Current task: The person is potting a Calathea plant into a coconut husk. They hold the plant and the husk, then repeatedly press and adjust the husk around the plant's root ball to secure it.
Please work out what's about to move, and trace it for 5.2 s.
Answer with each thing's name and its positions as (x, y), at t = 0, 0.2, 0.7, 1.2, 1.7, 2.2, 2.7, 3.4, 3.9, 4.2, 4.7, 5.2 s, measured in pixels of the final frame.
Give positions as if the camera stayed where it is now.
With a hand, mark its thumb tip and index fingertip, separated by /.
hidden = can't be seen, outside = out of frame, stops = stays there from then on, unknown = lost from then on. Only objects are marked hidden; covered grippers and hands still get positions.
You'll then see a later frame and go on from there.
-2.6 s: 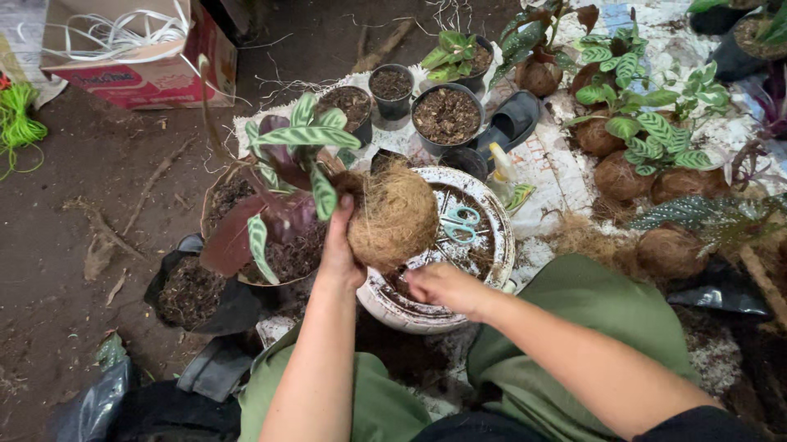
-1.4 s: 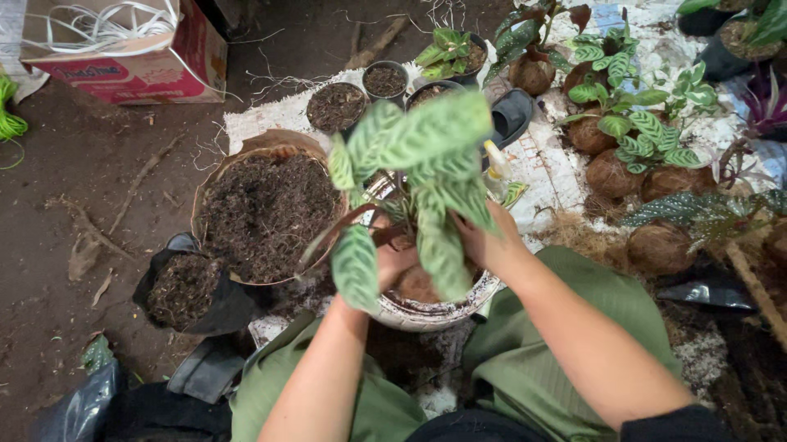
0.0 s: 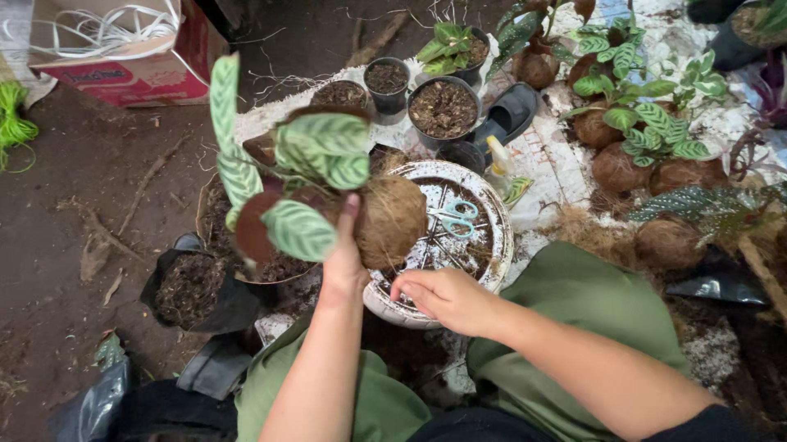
Calathea plant with coconut husk root ball: (366, 211) (356, 208) (377, 223) (389, 246) (406, 248) (420, 238) (424, 248) (434, 239) (377, 211) (371, 209) (415, 232) (448, 246)
left hand: (343, 198)/(344, 185) (323, 200)/(343, 190) (342, 218)/(355, 195) (357, 250)/(363, 236) (399, 264)/(391, 232) (417, 254)/(407, 224) (409, 254)/(402, 224) (420, 230)/(405, 208) (371, 202)/(366, 190) (356, 201)/(356, 187) (386, 222)/(389, 199) (442, 237)/(445, 210)
right hand: (407, 288)/(402, 299) (406, 278)/(412, 302) (430, 247)/(421, 248) (450, 229)/(466, 233) (449, 235)/(446, 244) (450, 198)/(441, 183) (437, 236)/(432, 204) (460, 215)/(438, 212) (401, 285)/(401, 303) (425, 270)/(439, 294) (446, 282)/(436, 270) (485, 210)/(481, 203)

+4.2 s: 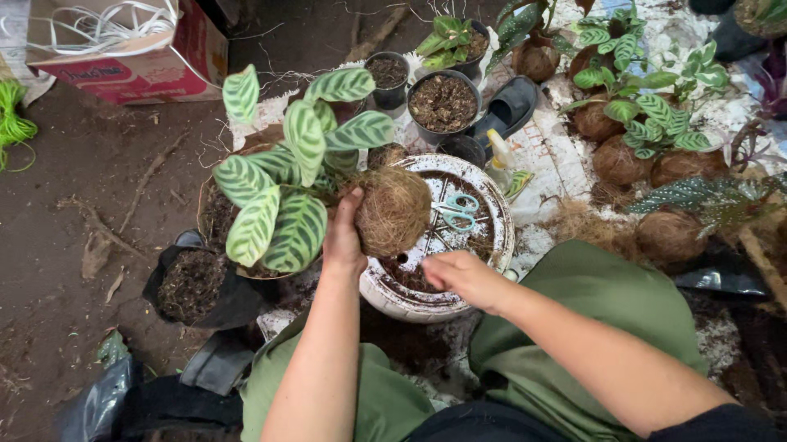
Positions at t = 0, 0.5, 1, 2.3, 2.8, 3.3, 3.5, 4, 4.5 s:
Calathea plant with coconut husk root ball: (371, 203) (416, 225) (449, 239) (460, 200) (424, 189) (435, 218) (435, 233) (440, 235) (454, 224)
left hand: (357, 194)/(356, 181) (387, 215)/(390, 192) (443, 230)/(446, 203) (415, 185)/(433, 173) (408, 172)/(411, 168) (428, 200)/(434, 188) (428, 219)/(432, 192) (447, 232)/(442, 210) (452, 213)/(433, 197)
right hand: (426, 263)/(440, 286) (447, 275)/(436, 263) (486, 203)/(482, 196) (482, 219)/(474, 238) (440, 253)/(447, 280) (456, 269)/(456, 267) (478, 226)/(471, 219) (484, 201)/(472, 188) (472, 196)/(473, 179)

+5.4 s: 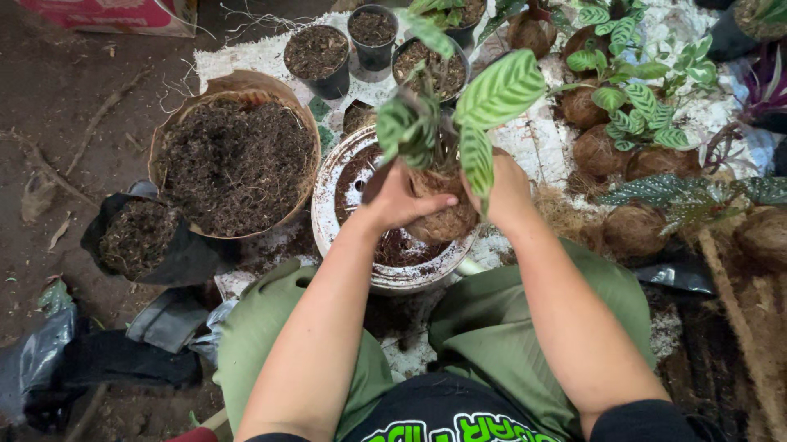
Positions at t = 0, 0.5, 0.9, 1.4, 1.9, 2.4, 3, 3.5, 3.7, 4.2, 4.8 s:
Calathea plant with coconut husk root ball: (440, 190) (442, 180) (420, 154) (402, 150) (413, 176) (424, 202) (432, 206) (426, 196) (424, 202) (421, 183) (387, 151)
left hand: (461, 204)/(429, 142) (451, 177)/(420, 137) (411, 140)/(392, 128) (377, 129)/(376, 119) (393, 172)/(394, 146) (413, 216)/(415, 165) (443, 208)/(420, 157) (440, 186)/(394, 149) (436, 206)/(403, 151) (443, 178)/(392, 144) (357, 119)/(374, 123)
right hand: (466, 171)/(471, 171) (480, 179)/(497, 199) (414, 230)/(403, 248) (419, 219)/(432, 245) (453, 232)/(456, 217) (475, 175)/(487, 198) (461, 183)/(461, 178) (451, 185)/(451, 203) (457, 184)/(457, 195) (467, 190)/(455, 207) (418, 220)/(430, 243)

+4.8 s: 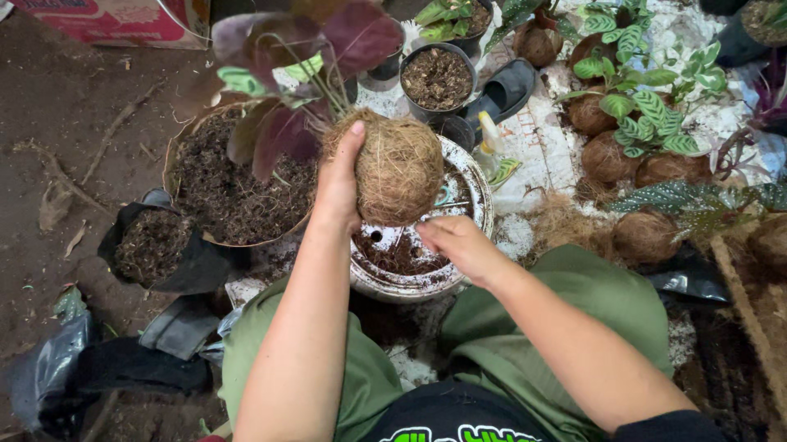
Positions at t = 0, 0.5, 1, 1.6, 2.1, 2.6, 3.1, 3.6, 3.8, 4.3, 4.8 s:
Calathea plant with coconut husk root ball: (387, 160) (404, 173) (421, 210) (420, 210) (420, 204) (421, 205) (429, 208) (439, 194) (441, 202) (440, 214) (450, 170)
left hand: (357, 129)/(374, 132) (385, 144)/(385, 136) (416, 205)/(426, 168) (432, 214)/(416, 160) (446, 208)/(425, 173) (439, 194)/(416, 164) (442, 197)/(426, 160) (372, 158)/(406, 152) (381, 164)/(417, 166) (392, 188)/(411, 187) (419, 174)/(399, 136)
right hand: (419, 227)/(432, 250) (432, 233)/(431, 235) (457, 209)/(463, 204) (461, 200)/(448, 205) (453, 213)/(462, 188) (445, 211)/(452, 190) (433, 227)/(439, 174) (445, 200)/(450, 167) (455, 209)/(453, 171) (448, 223)/(439, 192) (462, 164)/(456, 146)

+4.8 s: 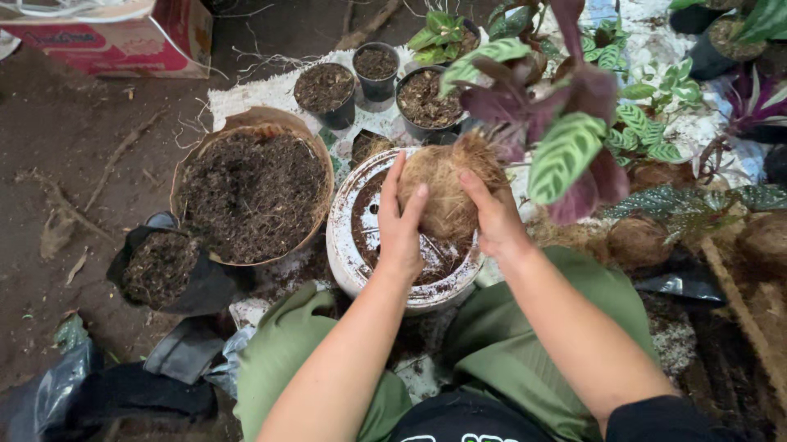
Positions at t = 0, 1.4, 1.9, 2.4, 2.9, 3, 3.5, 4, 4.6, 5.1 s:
Calathea plant with coconut husk root ball: (453, 184) (460, 218) (457, 208) (460, 216) (454, 196) (457, 198) (455, 203) (451, 203) (450, 210) (454, 203)
left hand: (423, 188)/(403, 153) (406, 186)/(438, 180) (413, 185)/(419, 167) (410, 183)/(427, 187) (422, 182)/(415, 169) (413, 184)/(421, 174) (408, 181)/(434, 178) (403, 182)/(432, 177) (397, 179)/(438, 177) (412, 182)/(446, 185)
right hand: (463, 178)/(457, 161) (464, 251)/(459, 190) (458, 205)/(473, 149) (489, 220)/(479, 202) (465, 179)/(458, 161) (467, 184)/(455, 164) (457, 192)/(456, 156) (476, 179)/(478, 145) (462, 188)/(471, 161) (472, 198)/(466, 180)

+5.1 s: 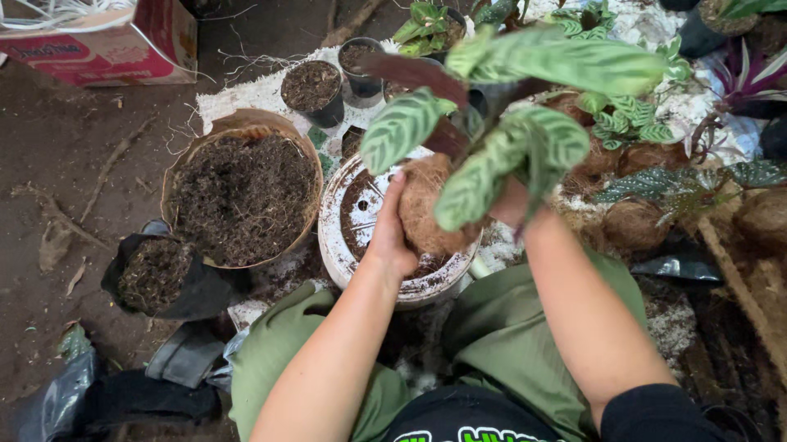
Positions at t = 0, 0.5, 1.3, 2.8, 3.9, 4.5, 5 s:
Calathea plant with coconut husk root ball: (443, 196) (446, 209) (450, 203) (452, 207) (452, 197) (457, 208) (459, 193)
left hand: (398, 177)/(433, 178) (402, 177)/(435, 176) (410, 180)/(414, 161) (395, 179)/(420, 171) (394, 179)/(422, 164) (408, 183)/(433, 175) (406, 178)/(409, 163)
right hand: (460, 190)/(454, 172) (446, 181)/(450, 164) (459, 199)/(445, 163) (449, 191)/(452, 154) (454, 192)/(448, 160) (461, 211)/(449, 163) (459, 177)/(455, 153)

